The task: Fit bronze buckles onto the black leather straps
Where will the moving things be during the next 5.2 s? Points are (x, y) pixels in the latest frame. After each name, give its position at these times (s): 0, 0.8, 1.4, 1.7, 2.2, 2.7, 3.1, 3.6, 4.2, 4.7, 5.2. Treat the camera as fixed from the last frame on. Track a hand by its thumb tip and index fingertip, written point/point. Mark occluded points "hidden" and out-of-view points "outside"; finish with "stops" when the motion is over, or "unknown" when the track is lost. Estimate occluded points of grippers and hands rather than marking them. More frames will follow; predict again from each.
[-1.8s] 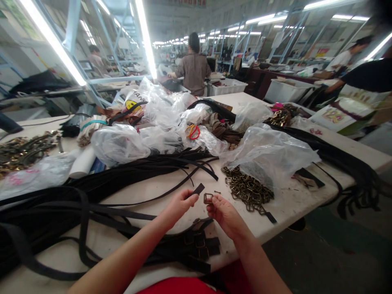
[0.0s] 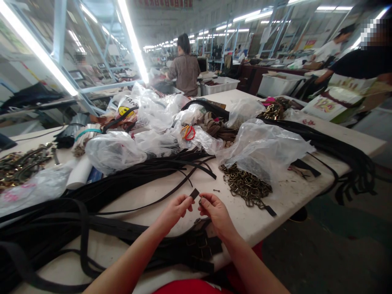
black leather strap: (194, 194) (194, 201) (198, 209) (197, 206) (184, 210) (150, 205) (154, 203) (153, 210) (184, 217) hidden hidden
bronze buckle: (201, 202) (202, 202) (201, 210) (195, 206) (191, 207) (186, 205) (189, 201) (198, 204) (192, 212) hidden hidden
black leather strap: hidden hidden hidden hidden hidden hidden hidden hidden hidden (200, 188) (194, 197)
left hand: (194, 200)/(193, 206) (192, 203)/(190, 209) (196, 210)/(196, 216) (191, 202)/(194, 200) (190, 207)/(190, 209) (184, 205)/(184, 205) (190, 209)/(189, 201) (195, 212)/(193, 207) (179, 218)/(177, 221) (188, 204)/(194, 200) (177, 214)/(176, 223)
right hand: (202, 199)/(200, 197) (204, 200)/(200, 198) (202, 200)/(194, 201) (195, 203)/(193, 198) (189, 205)/(192, 206) (187, 205)/(189, 207) (192, 205)/(192, 201) (200, 204)/(201, 199) (198, 209)/(195, 207) (199, 204)/(195, 204) (212, 198)/(213, 206)

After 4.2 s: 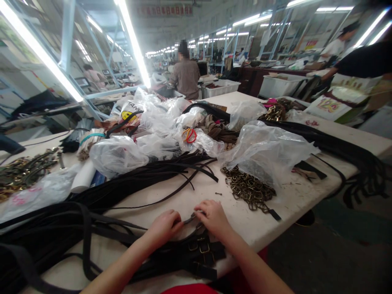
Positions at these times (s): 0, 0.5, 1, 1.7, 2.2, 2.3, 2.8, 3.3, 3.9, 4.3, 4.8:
black leather strap: hidden (202, 191) (195, 201) (208, 201) (210, 197) (209, 198) (196, 190) (199, 194) (203, 199) (205, 203) (205, 206)
bronze buckle: hidden hidden hidden hidden hidden (231, 190) (205, 200) (206, 203) (221, 196) (219, 200) (220, 204)
left hand: (181, 222)/(178, 225) (190, 208)/(196, 203) (178, 218)/(178, 227) (203, 206)/(205, 205) (205, 204)/(203, 212) (206, 202)/(204, 210) (204, 201)/(200, 205) (202, 201)/(201, 204) (204, 207)/(203, 207) (206, 210)/(205, 211) (205, 213)/(206, 213)
right hand: (200, 212)/(197, 211) (201, 208)/(197, 208) (214, 201)/(215, 210) (201, 212)/(198, 210) (235, 190)/(238, 190) (231, 190)/(231, 192) (212, 204)/(209, 197) (208, 202)/(207, 206) (221, 194)/(217, 191) (219, 197)/(213, 193) (221, 200)/(212, 196)

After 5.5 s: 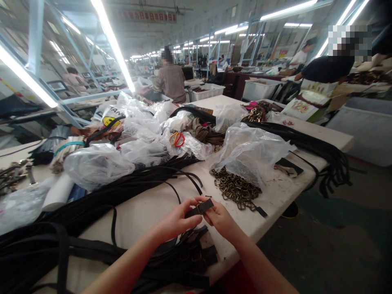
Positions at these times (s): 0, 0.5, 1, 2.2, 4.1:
black leather strap: (197, 211) (203, 207) (156, 214) (156, 209) (152, 257)
bronze buckle: (202, 208) (203, 204) (201, 203) (199, 206) (182, 230)
left hand: (200, 217)/(202, 209) (199, 207)/(202, 205) (197, 205)/(195, 210) (197, 215)/(195, 207) (94, 249)/(106, 236)
right hand: (203, 205)/(197, 199) (200, 206)/(202, 209) (203, 202)/(205, 207) (202, 204)/(201, 197) (183, 231)/(180, 223)

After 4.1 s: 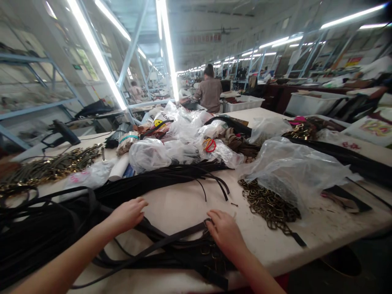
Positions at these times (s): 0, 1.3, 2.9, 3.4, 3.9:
black leather strap: hidden (226, 215) (225, 217) (231, 240) (239, 272)
bronze buckle: hidden hidden (243, 216) (253, 252) (248, 269)
left hand: (140, 213)/(148, 207) (216, 221)/(218, 216) (223, 222)/(224, 225) (232, 248)/(227, 247) (242, 282)/(231, 277)
right hand: (210, 223)/(207, 216) (239, 213)/(238, 223) (246, 216)/(248, 217) (259, 259)/(255, 245) (256, 281)/(248, 259)

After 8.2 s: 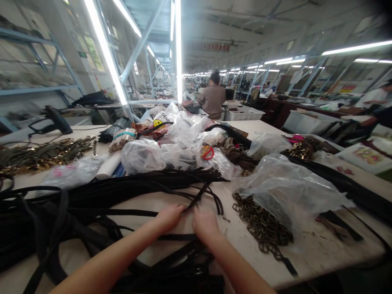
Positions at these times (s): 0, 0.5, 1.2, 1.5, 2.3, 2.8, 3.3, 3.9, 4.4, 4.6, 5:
black leather strap: (196, 198) (204, 233) (195, 232) (193, 242) (209, 240) (202, 232) (202, 231) (204, 248) (206, 244) (210, 260) (213, 255)
bronze buckle: hidden hidden hidden hidden hidden (209, 240) (207, 244) (211, 248) (217, 247) (215, 260) (210, 256)
left hand: (178, 213)/(183, 212) (194, 233)/(201, 235) (142, 235)/(162, 224) (172, 260)/(178, 239) (206, 250)/(201, 257) (207, 241)/(203, 246) (208, 246)/(208, 248) (208, 253)/(207, 256) (205, 250)/(200, 260) (209, 264)/(205, 273) (208, 261)/(213, 252)
right hand: (197, 218)/(198, 212) (211, 213)/(209, 202) (236, 231)/(234, 223) (214, 254)/(211, 242) (247, 221)/(246, 222) (210, 252)/(208, 249) (214, 246)/(209, 242) (216, 246)/(207, 238) (222, 249)/(216, 236) (219, 259)/(212, 247) (209, 262)/(209, 256)

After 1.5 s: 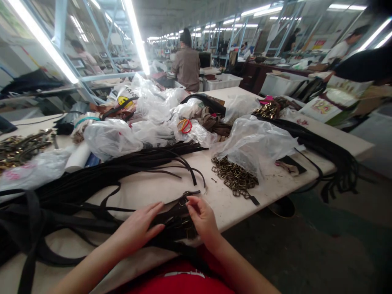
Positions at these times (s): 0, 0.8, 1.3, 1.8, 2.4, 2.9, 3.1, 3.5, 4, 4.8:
black leather strap: (175, 204) (187, 198) (181, 194) (178, 193) (183, 205) (184, 202) (187, 211) (190, 207) (184, 203) (186, 211)
bronze buckle: hidden hidden (187, 199) (184, 201) (188, 203) (193, 201) (191, 210) (187, 209) (186, 200) (192, 205)
left hand: (158, 222)/(162, 206) (185, 206)/(182, 213) (184, 199)/(183, 204) (183, 201)/(186, 204) (186, 207)/(186, 210) (183, 206)/(181, 215) (186, 214)/(186, 222) (185, 212)/(190, 206) (180, 207)/(180, 208) (188, 215)/(190, 207)
right hand: (191, 207)/(189, 200) (222, 178)/(221, 180) (188, 207)/(187, 206) (189, 201)/(186, 200) (191, 200)/(185, 198) (195, 201)/(192, 194) (193, 208)/(189, 202) (186, 213)/(188, 210) (188, 207)/(190, 208) (194, 206)/(196, 198)

